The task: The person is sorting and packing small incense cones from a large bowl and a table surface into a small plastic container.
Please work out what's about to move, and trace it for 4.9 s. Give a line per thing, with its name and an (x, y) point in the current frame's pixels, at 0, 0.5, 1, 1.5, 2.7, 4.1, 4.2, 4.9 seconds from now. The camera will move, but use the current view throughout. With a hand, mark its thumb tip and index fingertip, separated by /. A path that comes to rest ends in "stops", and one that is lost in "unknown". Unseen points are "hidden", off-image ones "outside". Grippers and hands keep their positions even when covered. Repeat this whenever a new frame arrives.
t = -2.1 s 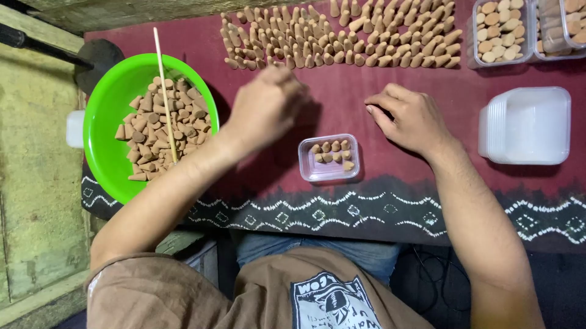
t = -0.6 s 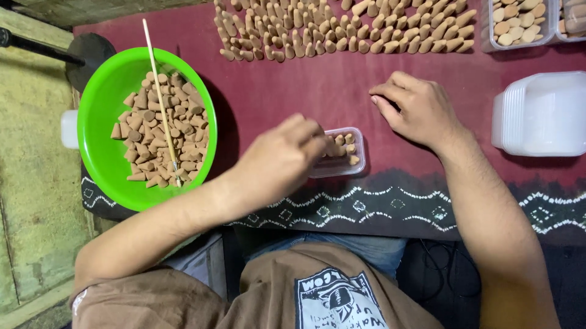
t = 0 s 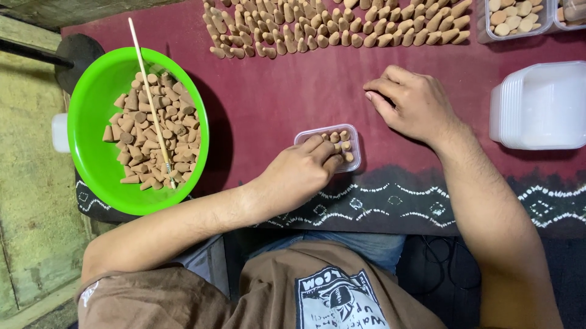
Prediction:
left hand: (332, 157)/(336, 158) (327, 160)/(330, 159) (311, 127)/(307, 128) (286, 11)/(286, 5) (287, 7)/(288, 10) (307, 162)/(311, 159) (308, 162)/(312, 159) (305, 161)/(308, 151)

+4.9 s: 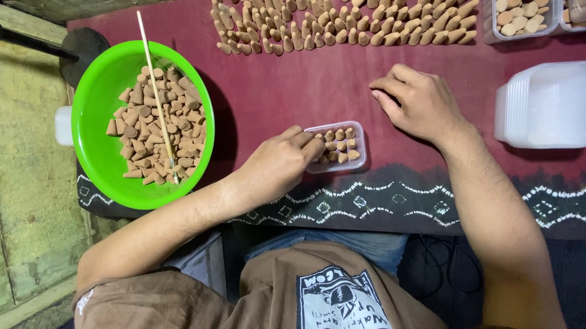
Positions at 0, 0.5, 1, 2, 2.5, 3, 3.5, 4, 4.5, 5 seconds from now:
tan incense cone: hidden hidden hidden hidden (357, 96) (362, 96) (350, 125) (343, 128) stops
tan incense cone: hidden hidden hidden hidden (349, 107) (336, 93) (315, 88) (315, 84) stops
left hand: (310, 157)/(314, 147) (332, 97)/(331, 87) outside (398, 20)/(407, 6) (338, 102)/(343, 94) (321, 91)/(323, 84) (303, 77)/(310, 72) (298, 77)/(311, 72) (296, 80)/(311, 77) (296, 78)/(310, 71)
right hand: (380, 93)/(375, 88) (380, 94)/(376, 88) (386, 94)/(382, 88) (391, 85)/(389, 80) (360, 105)/(363, 89) (365, 97)/(372, 91) (352, 125)/(349, 122) (343, 130)/(339, 133) stops

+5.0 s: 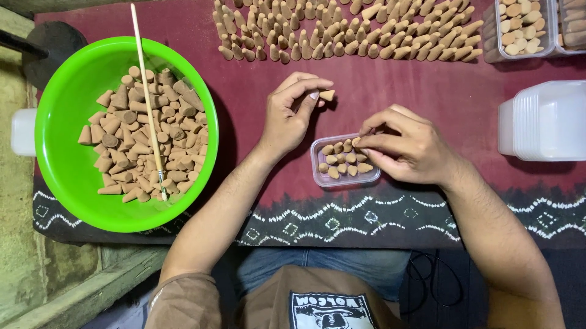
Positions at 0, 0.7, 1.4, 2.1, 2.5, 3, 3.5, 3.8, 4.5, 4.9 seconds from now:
tan incense cone: (327, 95) (340, 99) (359, 122) (369, 142) (367, 149) stops
left hand: (313, 87)/(330, 81) (330, 98)/(332, 86) (348, 121)/(347, 108) (336, 105)/(337, 103) (335, 103)/(337, 99) (334, 104)/(337, 100) (330, 100)/(334, 94) (313, 38)/(321, 17) outside (390, 80)/(399, 70)
right hand: (366, 145)/(359, 146) (392, 111)/(398, 76) (362, 124)/(361, 113) (370, 148)/(376, 138) (367, 157)/(370, 148) (368, 156)/(365, 151) (387, 137)/(386, 135) (396, 105)/(398, 109) (410, 100)/(410, 104) (401, 114)/(423, 76)

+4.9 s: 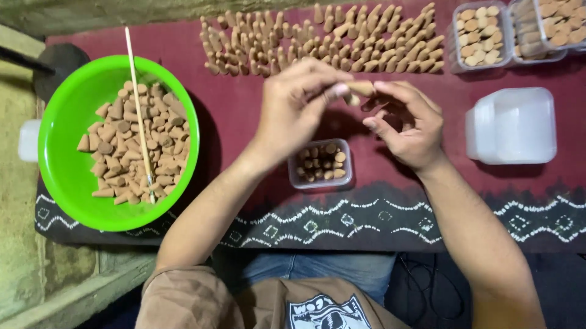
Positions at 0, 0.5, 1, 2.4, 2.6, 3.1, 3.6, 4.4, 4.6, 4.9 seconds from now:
tan incense cone: (361, 88) (353, 140) (336, 166) hidden hidden hidden hidden hidden hidden hidden
tan incense cone: (353, 100) (319, 122) (298, 107) (308, 147) (299, 151) (300, 149) (298, 148) (295, 148) (289, 151) (298, 161)
left hand: (344, 88)/(350, 79) (312, 115)/(313, 110) (293, 101)/(294, 95) (289, 103)/(296, 94) (291, 102)/(296, 91) (290, 99)/(295, 88) (294, 105)/(297, 94) (292, 104)/(295, 93) (292, 105)/(295, 94) (289, 109)/(296, 106)
right hand: (363, 120)/(380, 84) (356, 140)/(364, 134) (335, 171)/(339, 168) (319, 148)/(319, 143) (311, 152)/(311, 145) (312, 153)/(313, 146) (308, 152)/(310, 147) (309, 153)/(306, 147) (302, 156)/(300, 151) (321, 137)/(316, 135)

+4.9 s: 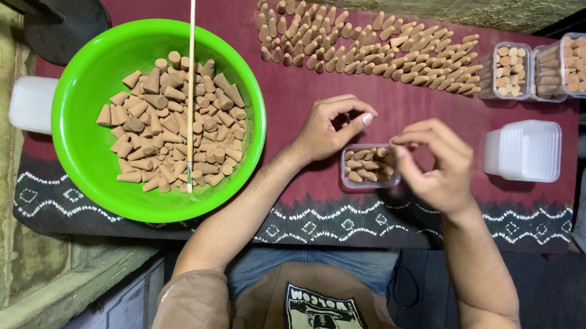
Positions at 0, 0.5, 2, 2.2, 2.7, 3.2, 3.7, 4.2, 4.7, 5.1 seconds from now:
tan incense cone: (370, 165) (371, 154) (377, 164) (374, 174) (364, 165) (365, 162) (358, 172) (351, 172) (350, 172) (407, 156)
left hand: (370, 115)/(377, 112) (364, 109)/(369, 102) (366, 110)/(371, 103) (365, 110)/(370, 102) (365, 111)/(370, 101) stops
right hand: (397, 145)/(395, 143) (388, 165)/(374, 156) (392, 175)/(394, 162) (389, 176)/(382, 175) (378, 168)/(368, 166) (371, 166)/(369, 161) (361, 176)/(364, 166) (353, 175)/(354, 171) (356, 173)/(353, 173) (428, 155)/(431, 150)

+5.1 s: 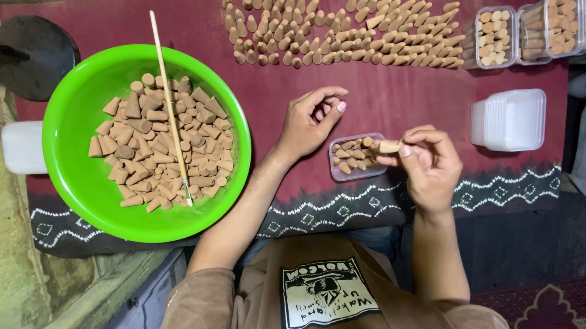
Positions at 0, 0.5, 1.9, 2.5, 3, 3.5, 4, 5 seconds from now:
tan incense cone: (389, 146) (393, 151) (362, 142) (369, 141) (362, 142) (356, 139) stops
left hand: (341, 107)/(345, 94) (342, 105)/(345, 93) (343, 107)/(347, 94) (356, 128)/(359, 117) (358, 138)/(362, 126) (354, 131)/(363, 123) (349, 115)/(355, 107) (330, 93)/(334, 90)
right hand: (409, 145)/(412, 139) (392, 157)/(414, 138) (367, 143)/(367, 138) (376, 146)/(374, 142) (362, 147)/(364, 145) (356, 146)/(356, 146) (378, 139)/(372, 135) (397, 116)/(397, 113)

